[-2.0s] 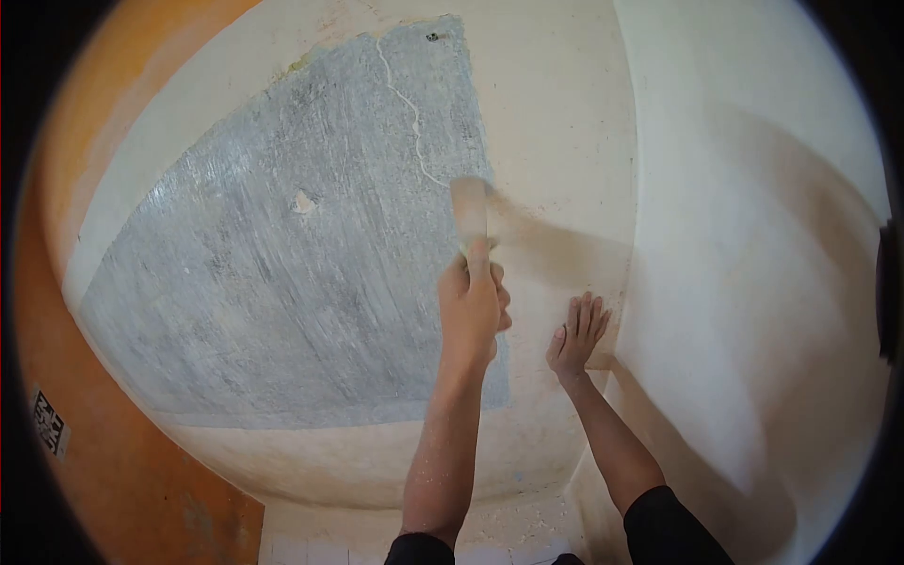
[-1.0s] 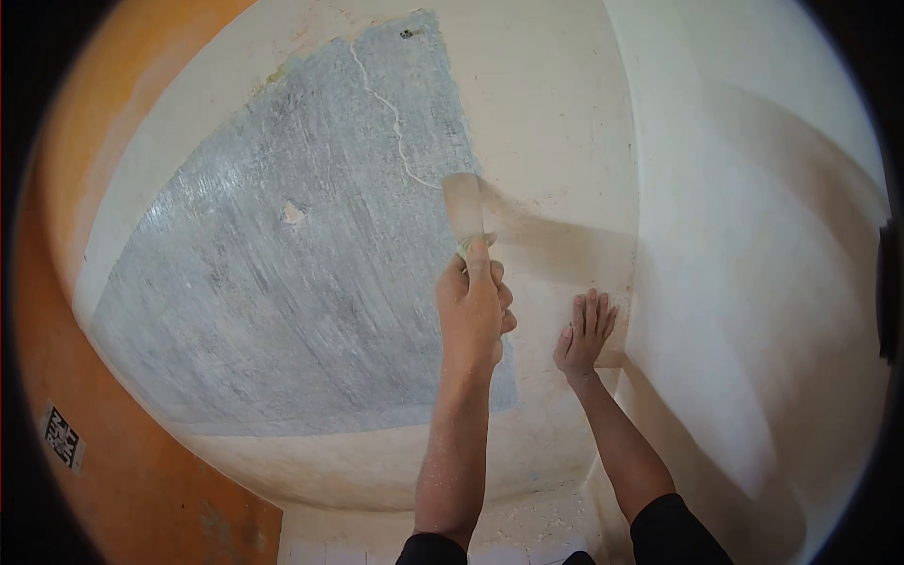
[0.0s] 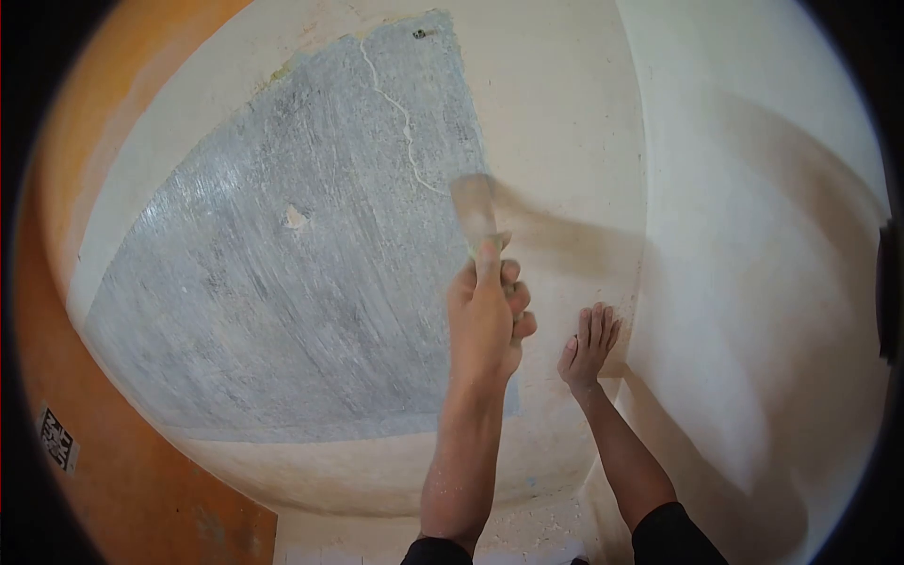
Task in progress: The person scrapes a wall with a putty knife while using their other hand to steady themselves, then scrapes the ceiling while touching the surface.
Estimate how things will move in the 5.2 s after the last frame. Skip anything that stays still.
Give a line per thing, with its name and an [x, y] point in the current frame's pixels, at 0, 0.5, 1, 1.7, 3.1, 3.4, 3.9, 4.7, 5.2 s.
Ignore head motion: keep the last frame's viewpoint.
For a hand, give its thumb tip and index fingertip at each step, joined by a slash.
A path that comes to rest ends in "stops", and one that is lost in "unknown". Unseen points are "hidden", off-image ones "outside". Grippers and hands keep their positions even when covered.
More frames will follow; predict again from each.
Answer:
putty knife with green handle: [482, 234] [474, 326] [470, 325] [482, 279] [496, 262] [496, 268] [491, 273] [497, 284] [532, 268]
left hand: [494, 244]/[511, 241] [469, 334]/[491, 330] [456, 337]/[487, 322] [469, 287]/[497, 285] [482, 268]/[519, 263] [480, 280]/[517, 275] [476, 285]/[512, 276] [478, 294]/[513, 289] [397, 369]/[407, 360]
right hand: [575, 338]/[585, 308] [574, 340]/[584, 309] [568, 343]/[583, 312] [564, 352]/[587, 316] [564, 360]/[584, 318] [564, 358]/[585, 318] [563, 357]/[583, 318] [550, 337]/[541, 310] [541, 288]/[540, 287]

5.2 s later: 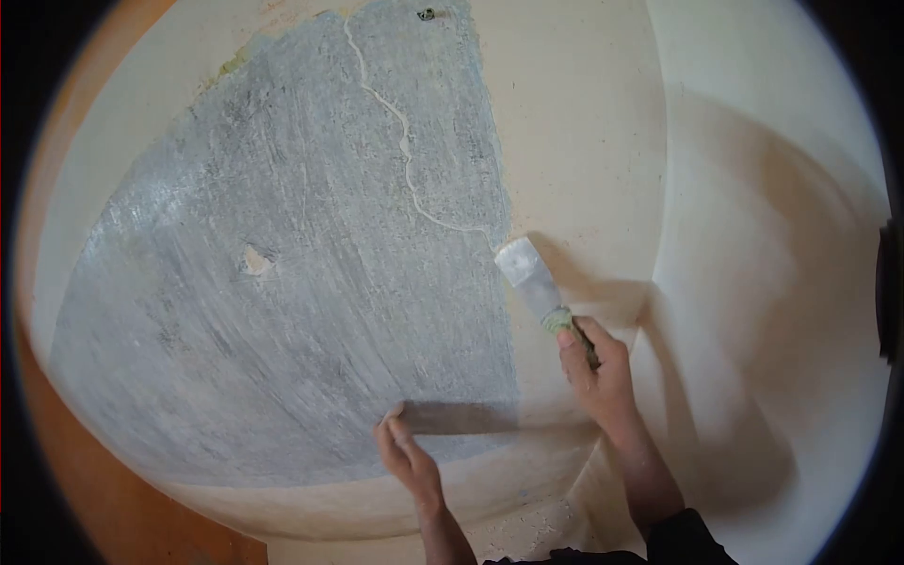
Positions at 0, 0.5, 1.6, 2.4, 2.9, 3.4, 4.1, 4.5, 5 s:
putty knife with green handle: [549, 308] [567, 277] [581, 267] [520, 327] [526, 342] [523, 336] [537, 321] [547, 318] [548, 318]
left hand: [394, 423]/[402, 409] [383, 434]/[393, 428] [388, 438]/[393, 432] [391, 434]/[397, 427] [394, 434]/[399, 428] stops
right hand: [563, 332]/[558, 328] [578, 297]/[582, 289] [597, 290]/[605, 284] [530, 342]/[515, 377] [535, 358]/[532, 401] [533, 351]/[530, 398] [539, 343]/[533, 378] [547, 337]/[548, 365] [547, 336]/[549, 362]

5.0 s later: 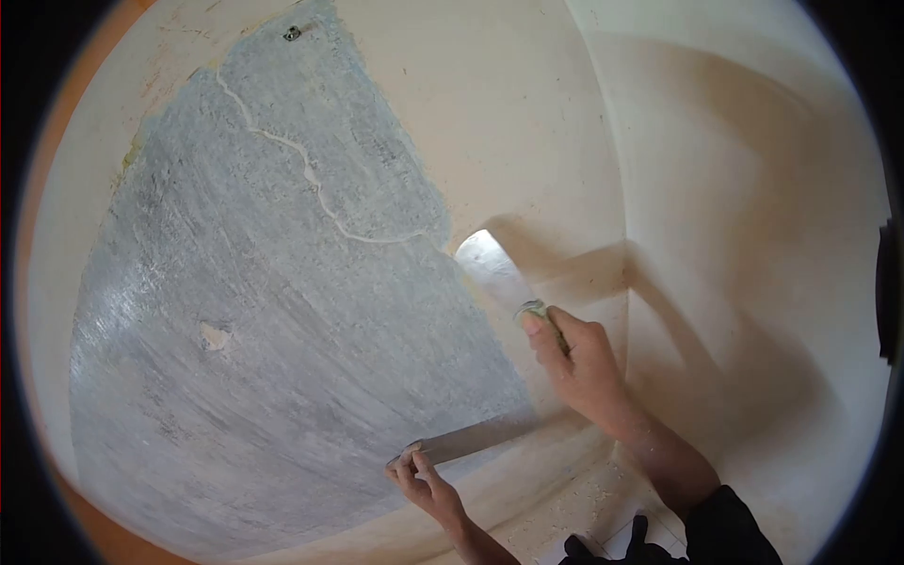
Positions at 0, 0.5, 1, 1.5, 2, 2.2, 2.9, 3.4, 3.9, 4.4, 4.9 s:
putty knife with green handle: [523, 302] [520, 303] [522, 300] [519, 296] [513, 274] [516, 280] [520, 290] [518, 341] [490, 365] [490, 363] [472, 356]
left hand: [418, 455]/[420, 451] [418, 461]/[420, 454] [420, 461]/[419, 450] [424, 459]/[422, 449] [423, 457]/[422, 448] [423, 457]/[421, 448] [423, 457]/[421, 448] [424, 457]/[422, 450] [425, 457]/[423, 449] [427, 455]/[424, 448] [461, 440]/[465, 413]
right hand: [525, 323]/[538, 348] [522, 320]/[537, 343] [518, 317]/[533, 343] [523, 311]/[536, 345] [517, 295]/[532, 333] [516, 293]/[532, 335] [522, 301]/[541, 341] [526, 356]/[526, 389] [500, 372]/[509, 415] [500, 356]/[505, 405] [482, 360]/[478, 404]

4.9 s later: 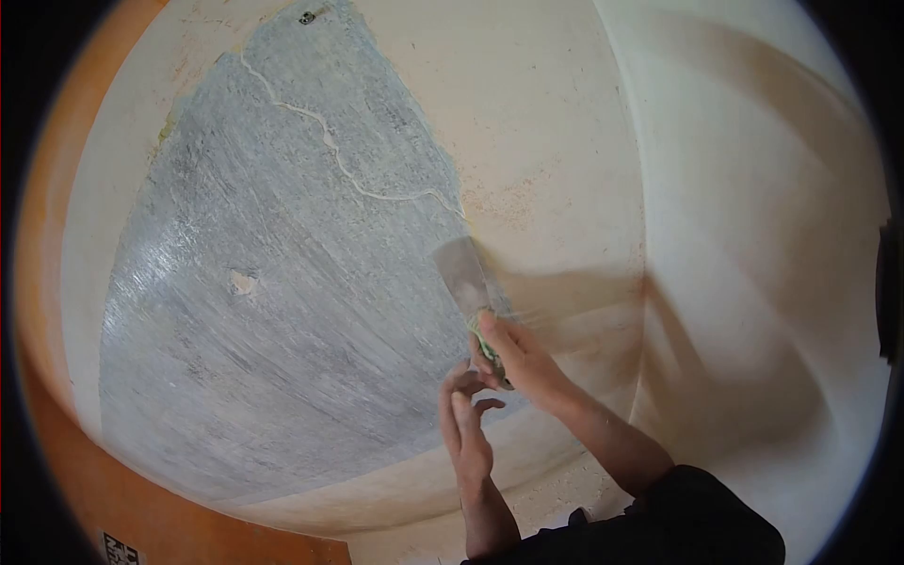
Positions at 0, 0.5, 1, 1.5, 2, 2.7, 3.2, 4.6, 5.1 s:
putty knife with green handle: [477, 311] [463, 344] [460, 313] [471, 316] [480, 321] [475, 291] [499, 304] [469, 336] [473, 333]
left hand: [460, 391]/[469, 366] [477, 367]/[485, 359] [479, 335]/[459, 318] [492, 335]/[460, 317] [500, 339]/[473, 321] [494, 311]/[492, 299] [512, 318]/[522, 309] [459, 345]/[482, 327] [459, 340]/[486, 321]
right hand: [485, 315]/[480, 358] [570, 311]/[564, 294] [595, 311]/[601, 279] [592, 309]/[599, 279] [589, 310]/[600, 278] [589, 313]/[598, 280] [590, 313]/[599, 282] [572, 328]/[601, 284] [572, 329]/[600, 284]

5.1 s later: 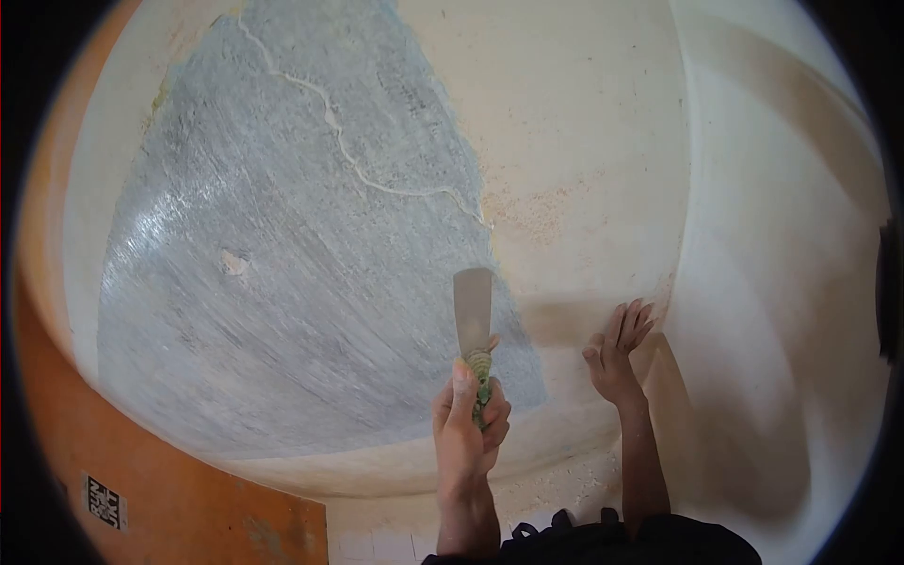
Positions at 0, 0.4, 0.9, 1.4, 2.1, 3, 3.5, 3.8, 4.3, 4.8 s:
putty knife with green handle: [475, 349] [496, 337] [513, 321] [512, 306] [518, 331] [520, 335] [521, 336] [518, 332] [514, 324] [514, 321]
left hand: [457, 357]/[491, 336] [476, 361]/[513, 333] [494, 349]/[531, 313] [492, 337]/[527, 296] [501, 345]/[529, 306] unknown

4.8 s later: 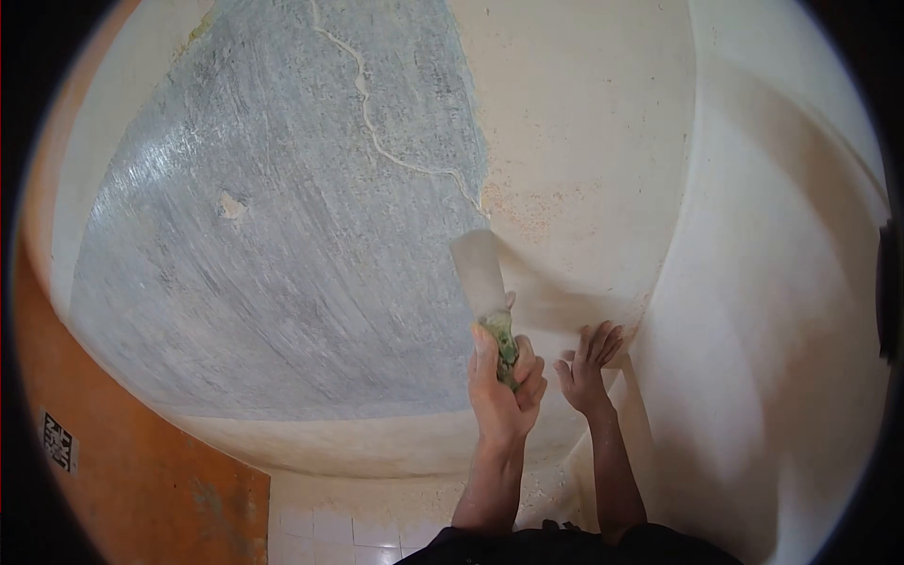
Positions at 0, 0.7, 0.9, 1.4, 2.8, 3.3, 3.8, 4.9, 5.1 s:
putty knife with green handle: [492, 311] [495, 332] [491, 314] [497, 337] hidden [496, 349] stops
left hand: [473, 332]/[507, 302] [476, 345]/[506, 314] [472, 337]/[504, 305] [476, 352]/[508, 325] unknown

